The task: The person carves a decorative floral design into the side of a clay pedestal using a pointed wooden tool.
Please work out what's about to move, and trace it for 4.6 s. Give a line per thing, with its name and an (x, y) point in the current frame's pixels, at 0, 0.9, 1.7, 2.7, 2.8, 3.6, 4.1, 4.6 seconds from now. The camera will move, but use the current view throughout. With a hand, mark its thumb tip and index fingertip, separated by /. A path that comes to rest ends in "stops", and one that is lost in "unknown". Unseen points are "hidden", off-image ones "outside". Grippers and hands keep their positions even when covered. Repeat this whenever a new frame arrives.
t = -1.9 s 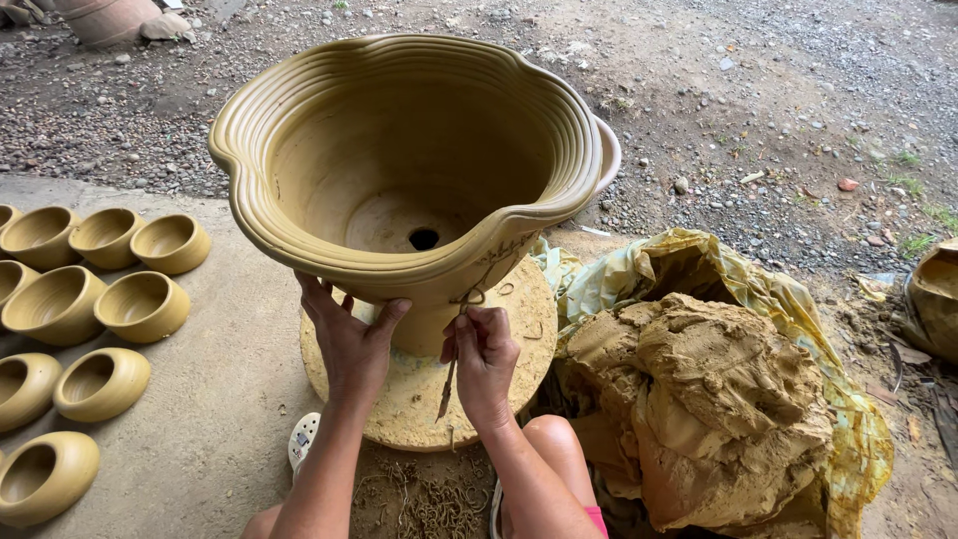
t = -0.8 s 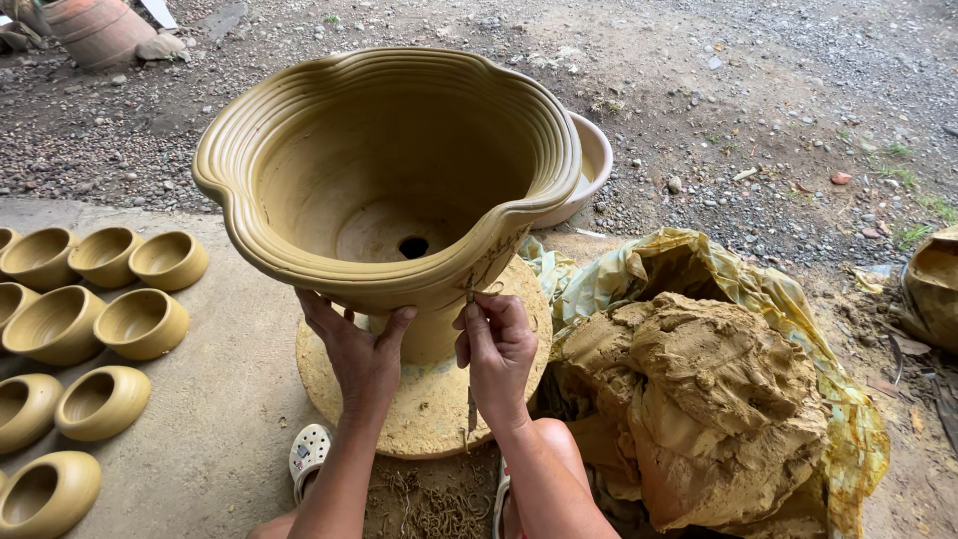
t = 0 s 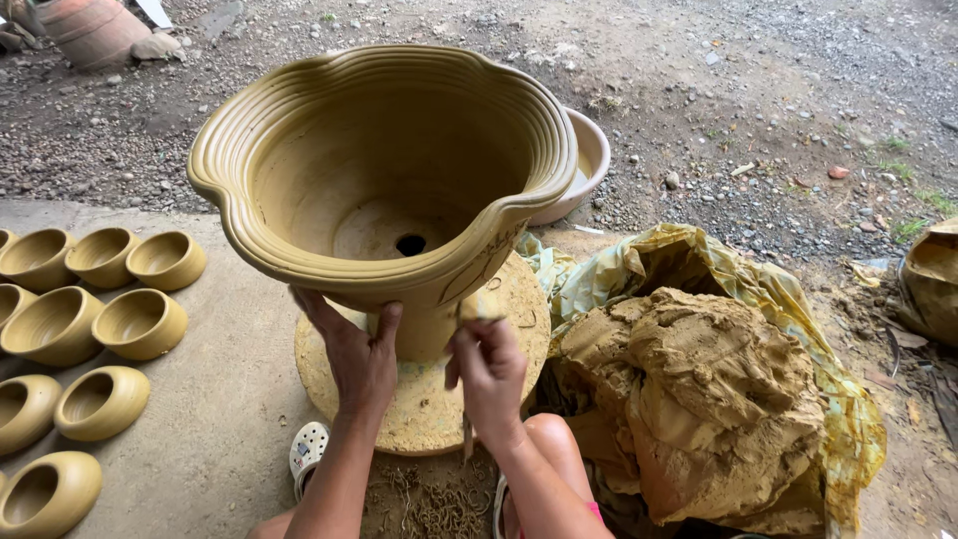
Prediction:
thin pointed carving tool: (464, 374) (393, 380) (471, 359) (472, 351) (469, 351) (461, 371) (479, 345) (477, 330)
left hand: (408, 303)/(294, 275) (402, 306)/(313, 284) (413, 309)/(302, 279) (405, 306)/(300, 278) (404, 306)/(299, 277) (394, 304)/(290, 272) (414, 310)/(299, 280) (414, 308)/(300, 280)
right hand: (463, 334)/(457, 334) (407, 314)/(411, 315) (467, 302)/(462, 300) (475, 305)/(472, 302) (473, 304)/(469, 301) (462, 325)/(454, 328) (479, 327)/(474, 320) (475, 309)/(473, 302)

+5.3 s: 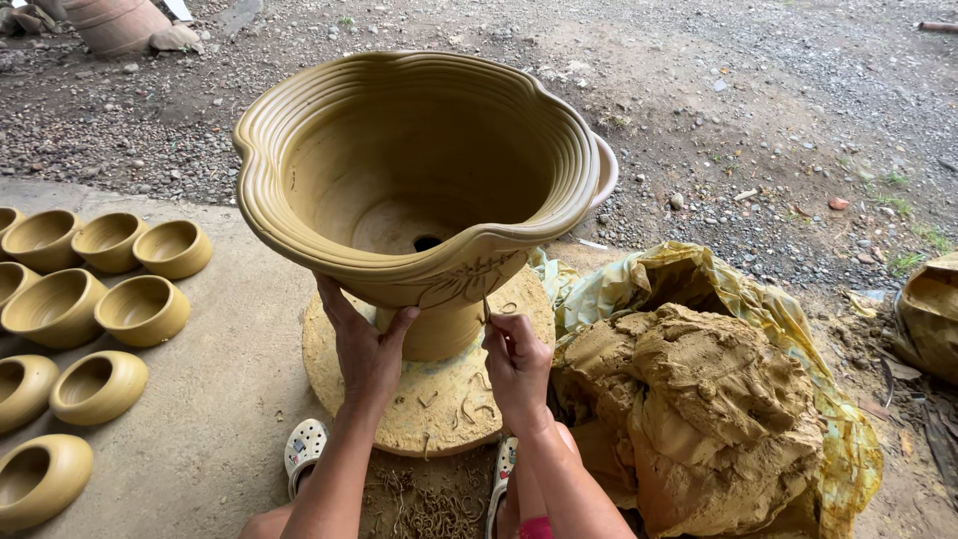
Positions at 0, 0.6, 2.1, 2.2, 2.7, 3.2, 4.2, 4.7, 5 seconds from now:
large clay pedestal planter with wavy rim: (418, 198) (409, 198) (414, 201) (413, 199) (414, 201) (416, 202) (405, 206) stops
thin pointed carving tool: (493, 337) (508, 324) (529, 313) (522, 301) (543, 285) (550, 285) (510, 443) (533, 405) (537, 396)
left hand: (421, 308)/(314, 266) (434, 311)/(317, 275) (431, 310)/(313, 263) (437, 310)/(317, 265) (430, 304)/(314, 264) (425, 304)/(312, 258) (425, 461)/(422, 466) (447, 359)/(348, 332) (441, 314)/(320, 287)
right hand: (491, 325)/(490, 321) (506, 322)/(507, 316) (525, 302)/(520, 299) (522, 301)/(517, 294) (539, 282)/(532, 280) (547, 290)/(541, 290) (509, 449)/(508, 429) (533, 413)/(531, 394) (540, 403)/(537, 383)

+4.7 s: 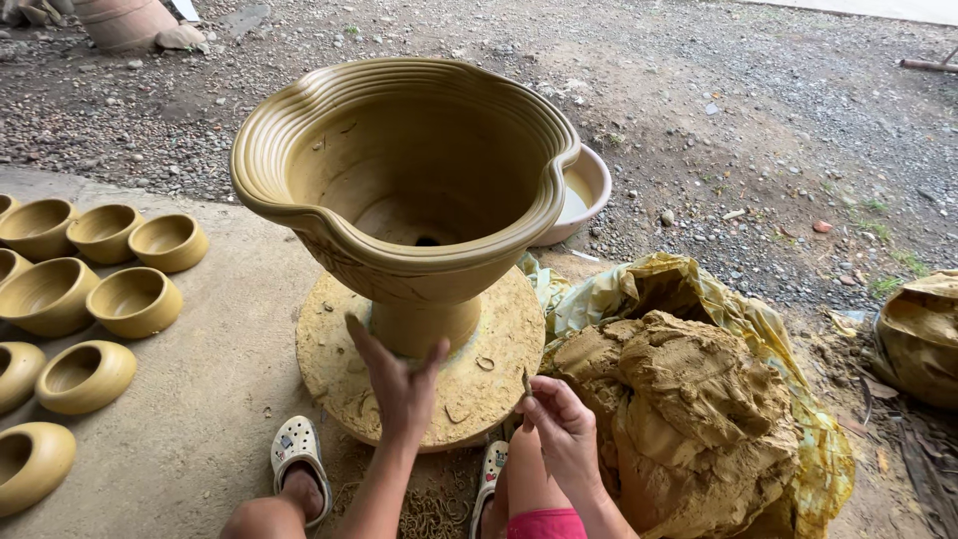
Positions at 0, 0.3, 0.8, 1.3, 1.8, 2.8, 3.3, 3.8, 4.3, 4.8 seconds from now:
thin pointed carving tool: (528, 395) (532, 387) (539, 349) (487, 303) (473, 289) (476, 287) (504, 281) (536, 257) (551, 248) (489, 354)
left hand: (447, 346)/(352, 318) (445, 300)/(328, 270) (443, 289)/(331, 257) (439, 284)/(320, 256) (426, 291)/(314, 248) (420, 292)/(312, 243) (415, 293)/(313, 240) (413, 295)/(310, 243) (416, 297)/(310, 244) (409, 338)/(372, 316)
right hand: (529, 402)/(527, 384) (535, 393)/(533, 374) (534, 343)/(537, 319) (489, 311)/(491, 290) (475, 296)/(475, 287) (481, 297)/(477, 284) (512, 290)/(505, 281) (550, 272)/(542, 264) (572, 260)/(553, 256) (491, 363)/(490, 357)

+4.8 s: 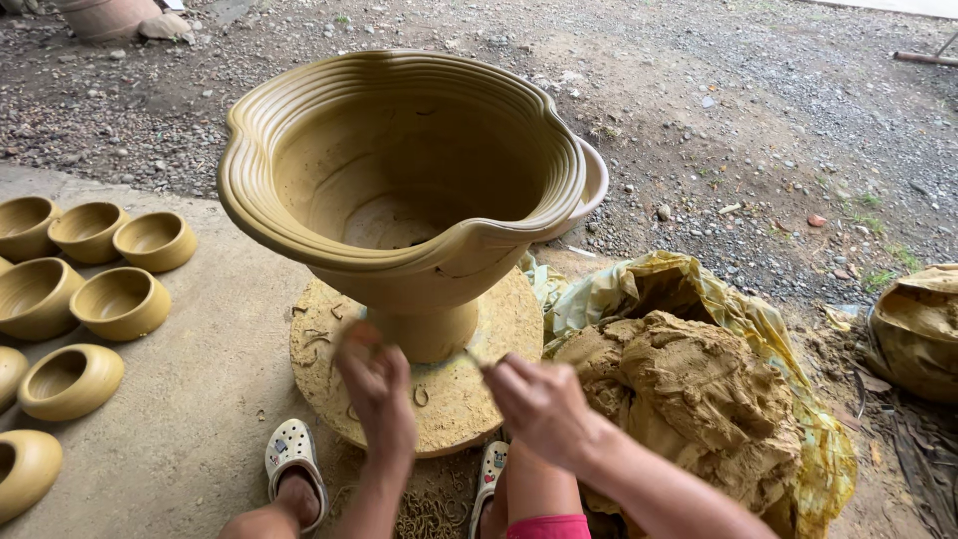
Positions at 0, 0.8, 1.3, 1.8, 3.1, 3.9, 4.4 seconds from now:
thin pointed carving tool: (485, 367) (489, 307) (492, 281) (544, 264) (494, 293) (445, 369) (484, 320)
left hand: (400, 352)/(360, 327) (403, 306)/(302, 267) (406, 308)/(305, 262) (407, 306)/(303, 265) (406, 305)/(304, 264) (420, 356)/(393, 328) (352, 310)/(309, 293)
right hand: (486, 376)/(486, 370) (493, 317)/(490, 303) (517, 289)/(501, 274) (552, 272)/(551, 270) (501, 305)/(499, 295) (450, 378)/(450, 374) (486, 329)/(488, 307)

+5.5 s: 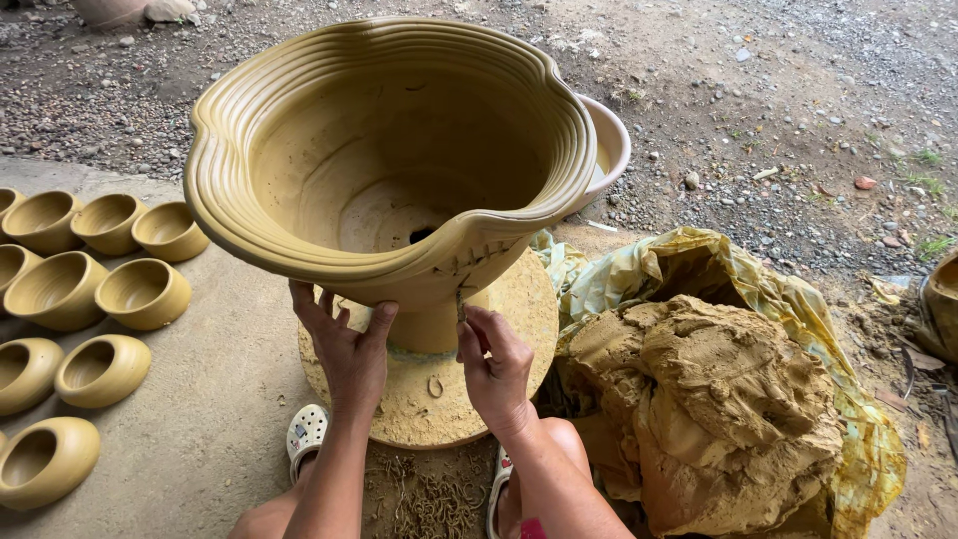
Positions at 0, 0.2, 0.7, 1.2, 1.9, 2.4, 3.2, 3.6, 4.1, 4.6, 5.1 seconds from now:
thin pointed carving tool: (464, 319) (468, 319) (498, 307) (490, 299) (497, 320) (475, 305) (509, 302) (490, 305) (485, 291) (510, 313) (481, 294)
right hand: (465, 324)/(466, 311) (473, 325)/(470, 314) (503, 322)/(502, 304) (497, 308)/(495, 292) (499, 334)/(498, 319) (484, 316)/(478, 295) (517, 310)/(510, 295) (502, 319)/(493, 297) (499, 306)/(488, 283) (516, 320)/(513, 307) (493, 311)/(482, 286)

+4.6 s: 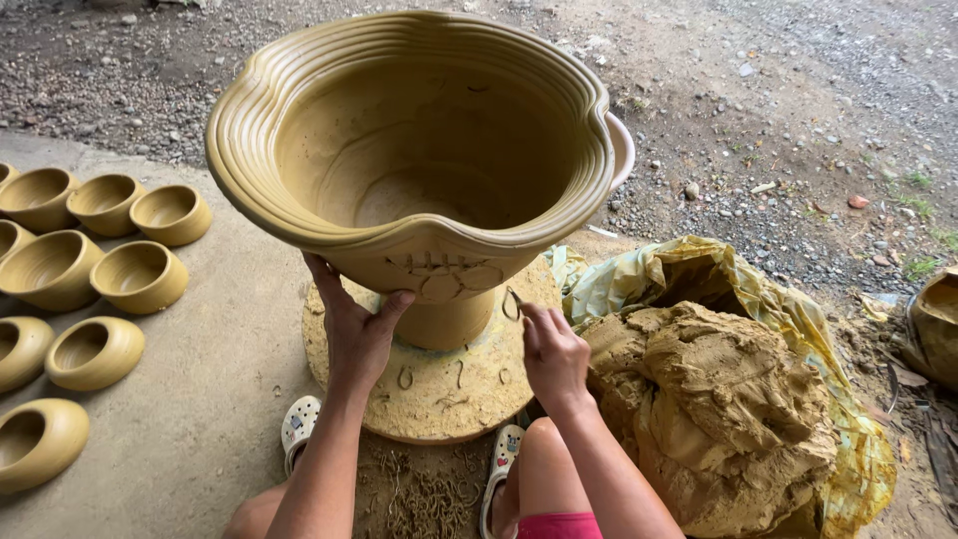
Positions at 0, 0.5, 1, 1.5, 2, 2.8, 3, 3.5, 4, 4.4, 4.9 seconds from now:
thin pointed carving tool: (522, 307) (503, 285) (558, 262) (516, 352) (478, 332) (493, 304) (498, 300) (484, 343) (501, 333) (519, 297) (494, 318)
left hand: (415, 295)/(304, 241) (406, 300)/(300, 240) (405, 299)/(302, 240) (417, 351)/(376, 318) (378, 322)/(329, 306) (391, 292)/(288, 241) (397, 285)/(289, 230) (418, 295)/(305, 249) (430, 295)/(301, 257) (439, 296)/(309, 258) (439, 293)/(314, 258)
right hand: (528, 314)/(525, 301) (513, 303)/(505, 277) (571, 270)/(556, 257) (522, 351)/(521, 348) (482, 343)/(481, 317) (495, 313)/(499, 289) (500, 308)/(505, 285) (488, 322)/(494, 296) (503, 332)/(499, 309) (518, 305)/(523, 279) (496, 318)/(499, 296)

